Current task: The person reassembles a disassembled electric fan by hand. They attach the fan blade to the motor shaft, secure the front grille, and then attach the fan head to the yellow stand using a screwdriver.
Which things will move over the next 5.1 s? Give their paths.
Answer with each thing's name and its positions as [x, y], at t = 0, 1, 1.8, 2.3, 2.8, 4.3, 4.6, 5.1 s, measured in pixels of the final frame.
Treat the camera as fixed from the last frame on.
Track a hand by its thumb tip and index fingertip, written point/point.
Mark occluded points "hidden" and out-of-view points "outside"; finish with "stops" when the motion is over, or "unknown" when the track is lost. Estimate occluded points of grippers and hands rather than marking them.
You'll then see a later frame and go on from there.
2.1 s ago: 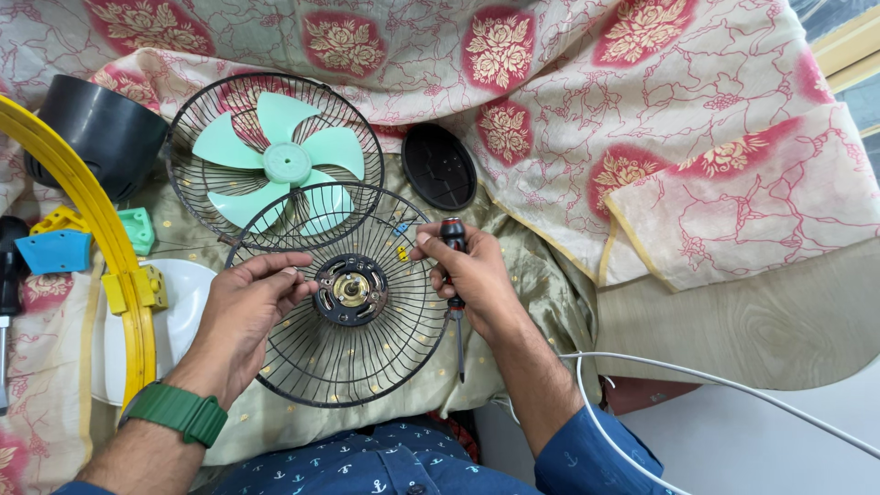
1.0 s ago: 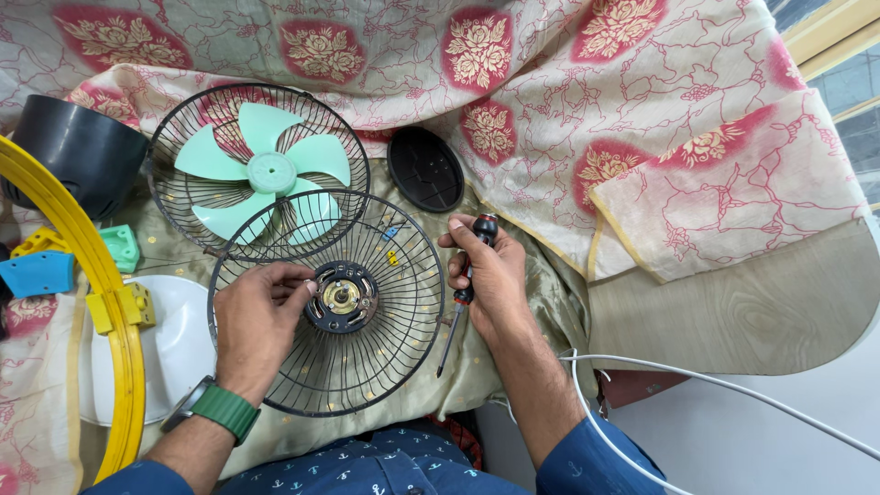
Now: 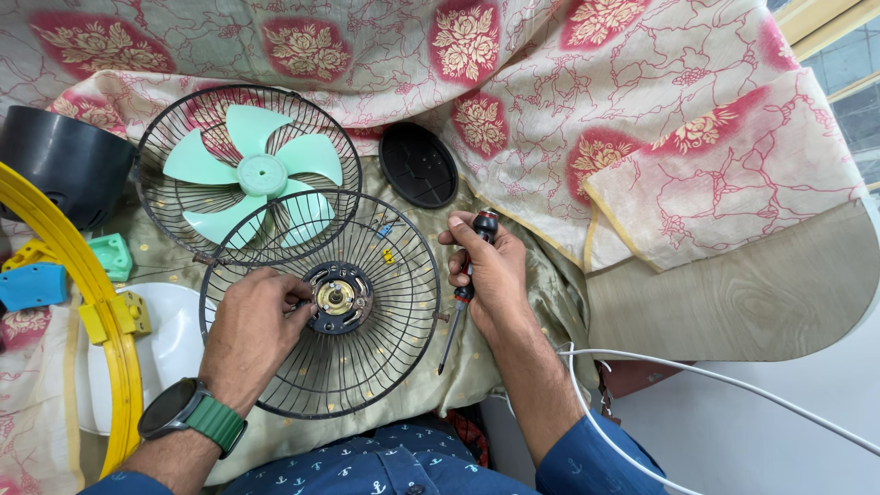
red and black handled screwdriver: [465, 286] [462, 287] [472, 292] [475, 291] [476, 290] [372, 206] [337, 241] [326, 253]
left hand: [309, 312]/[305, 294] [304, 289]/[293, 283] [321, 290]/[319, 284] [322, 283]/[319, 278] [319, 283]/[309, 279] [312, 302]/[304, 286] stops
right hand: [456, 221]/[454, 218] [453, 221]/[451, 218] [437, 243]/[442, 240] [441, 241]/[446, 239] [443, 240]/[447, 237] [385, 189]/[393, 134] [348, 227]/[353, 177] [334, 249]/[335, 203]

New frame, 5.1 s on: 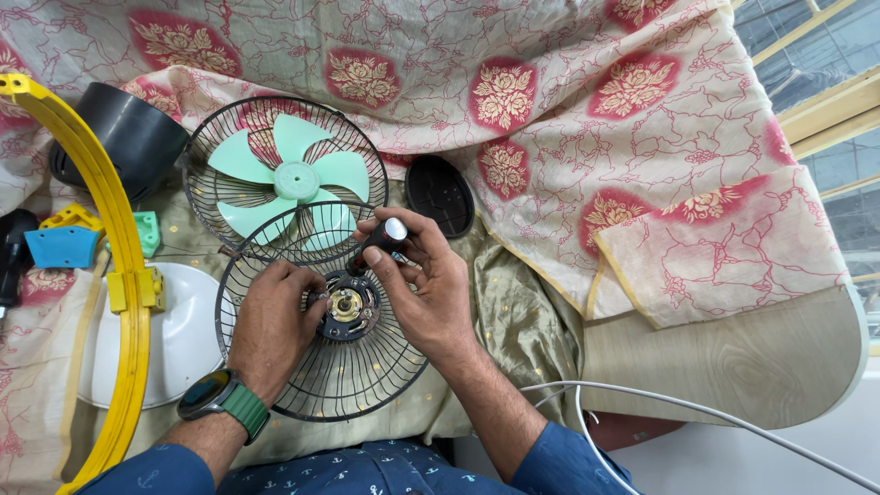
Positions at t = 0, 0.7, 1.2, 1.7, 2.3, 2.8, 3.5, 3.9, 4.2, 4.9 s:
red and black handled screwdriver: [364, 257] [359, 256] [352, 257] [346, 252] [334, 255] [335, 255] [343, 254] [346, 254] [342, 257] [331, 252]
right hand: [373, 254]/[381, 214] [367, 254]/[374, 214] [357, 257]/[361, 214] [337, 256]/[361, 218] [332, 264]/[329, 211] [343, 262]/[325, 205] [329, 263]/[338, 213] [326, 266]/[338, 224] [330, 272]/[330, 226] [334, 271]/[328, 217]

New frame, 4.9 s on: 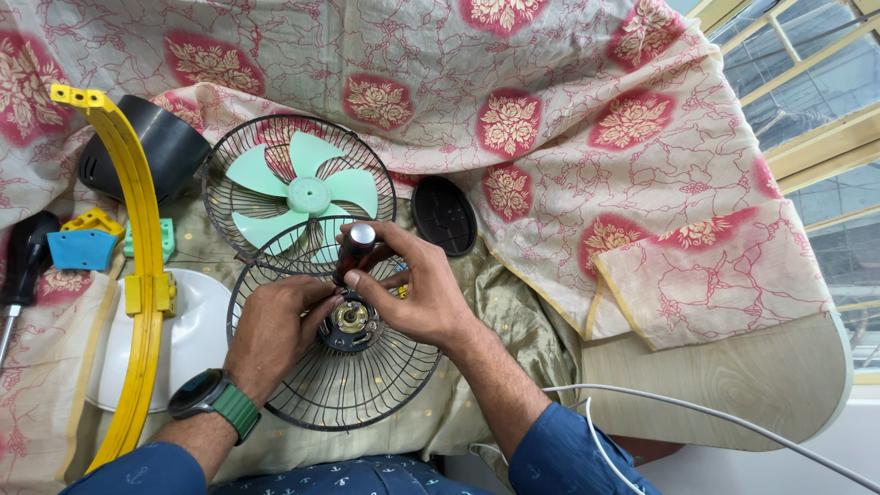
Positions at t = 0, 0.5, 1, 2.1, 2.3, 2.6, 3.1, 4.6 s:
red and black handled screwdriver: [349, 258] [351, 258] [359, 257] [349, 257] [348, 256] [344, 256] [348, 259] [330, 276]
left hand: [336, 302]/[337, 289] [337, 301]/[335, 287] [342, 300]/[343, 284] [339, 301]/[340, 284] [338, 300]/[338, 285] [337, 301]/[332, 287] [285, 290]/[275, 247] [260, 296]/[271, 285]
right hand: [351, 277]/[349, 226] [340, 277]/[357, 230] [340, 275]/[353, 236] [331, 274]/[346, 241] [333, 279]/[343, 239] [328, 278]/[349, 245] [340, 272]/[330, 213] [345, 289]/[307, 242]

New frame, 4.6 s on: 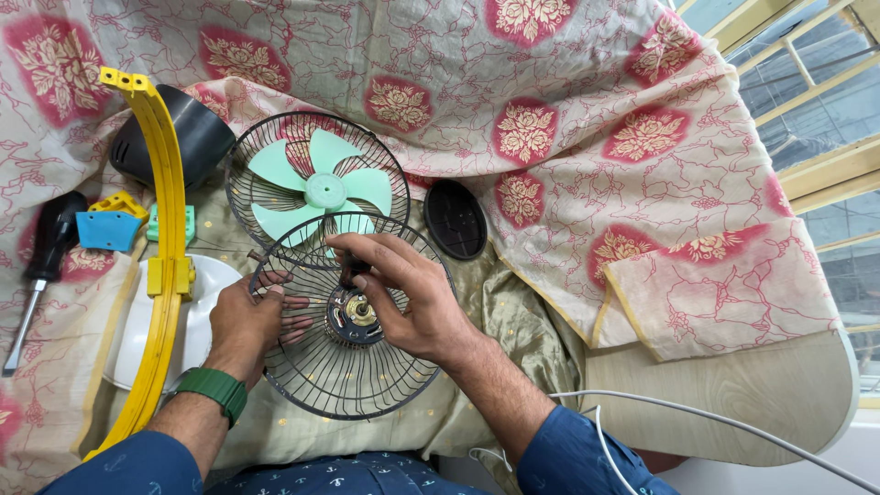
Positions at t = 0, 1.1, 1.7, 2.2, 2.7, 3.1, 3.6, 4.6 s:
red and black handled screwdriver: [351, 271] [352, 270] [460, 262] [454, 295] [448, 292] [442, 291] [439, 289] [431, 286]
black wire fan grille with motor: [357, 313] [354, 315] [368, 313] stops
left hand: [276, 289]/[287, 279] [273, 288]/[285, 280] [288, 283]/[258, 265] [380, 315]/[382, 281] [381, 316]/[380, 298] stops
right hand: [364, 284]/[332, 237] [358, 275]/[340, 231] [479, 260]/[507, 215] [467, 291]/[482, 248] [459, 291]/[470, 245] [453, 289]/[461, 245] [447, 288]/[453, 243] [442, 291]/[444, 237]

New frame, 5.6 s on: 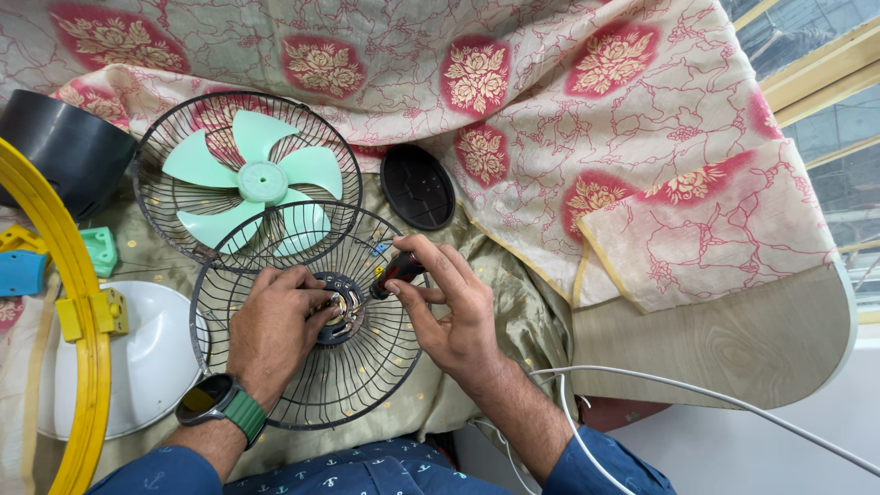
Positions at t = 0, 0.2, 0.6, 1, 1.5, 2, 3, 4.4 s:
red and black handled screwdriver: [384, 285] [384, 287] [382, 286] [378, 292] [381, 290] [400, 286] [486, 304] [430, 337]
black cup-shaped motor housing: [62, 154] [62, 154] [62, 154] [62, 154] [62, 154] [62, 154] [62, 154] [46, 133]
left hand: [336, 315]/[330, 300] [336, 315]/[330, 300] [332, 315]/[327, 300] [336, 315]/[331, 300] [335, 315]/[331, 301] [333, 322]/[334, 283] [240, 326]/[202, 295] [98, 156]/[0, 117]
right hand: [395, 283]/[396, 235] [395, 289]/[399, 239] [392, 294]/[394, 235] [393, 296]/[383, 249] [397, 293]/[395, 242] [423, 276]/[435, 223] [474, 255]/[475, 265] [413, 309]/[391, 295]

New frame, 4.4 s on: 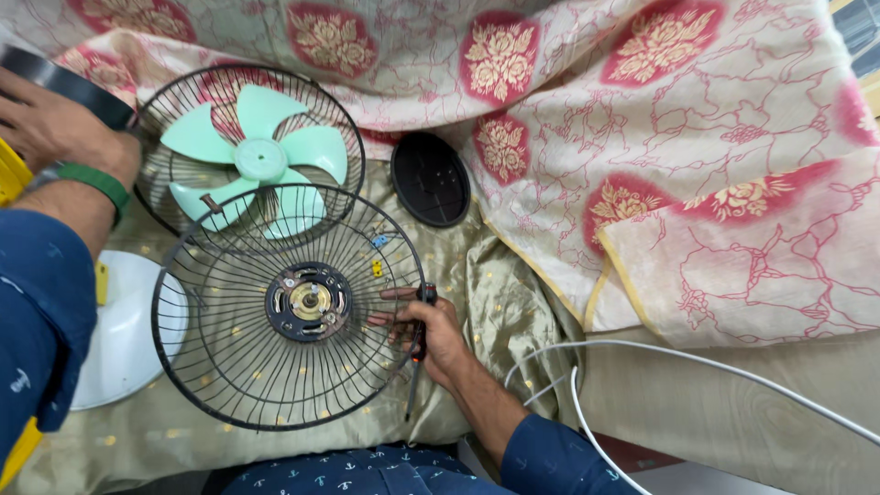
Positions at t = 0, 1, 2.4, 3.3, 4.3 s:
red and black handled screwdriver: [419, 344] [448, 346] [410, 347] [402, 344] [400, 354]
black wire fan grille with motor: [307, 302] [359, 292] [299, 272] [287, 296] [281, 306]
black cup-shaped motor housing: [66, 99] [50, 171] [238, 360] [229, 384] [233, 383]
left hand: [117, 127]/[26, 81] [170, 197]/outside [308, 361]/[223, 295] [303, 366]/[225, 301] [306, 369]/[235, 304]
right hand: [405, 312]/[385, 295] [451, 316]/[427, 301] [419, 302]/[392, 287] [394, 313]/[371, 296] [385, 313]/[366, 300]

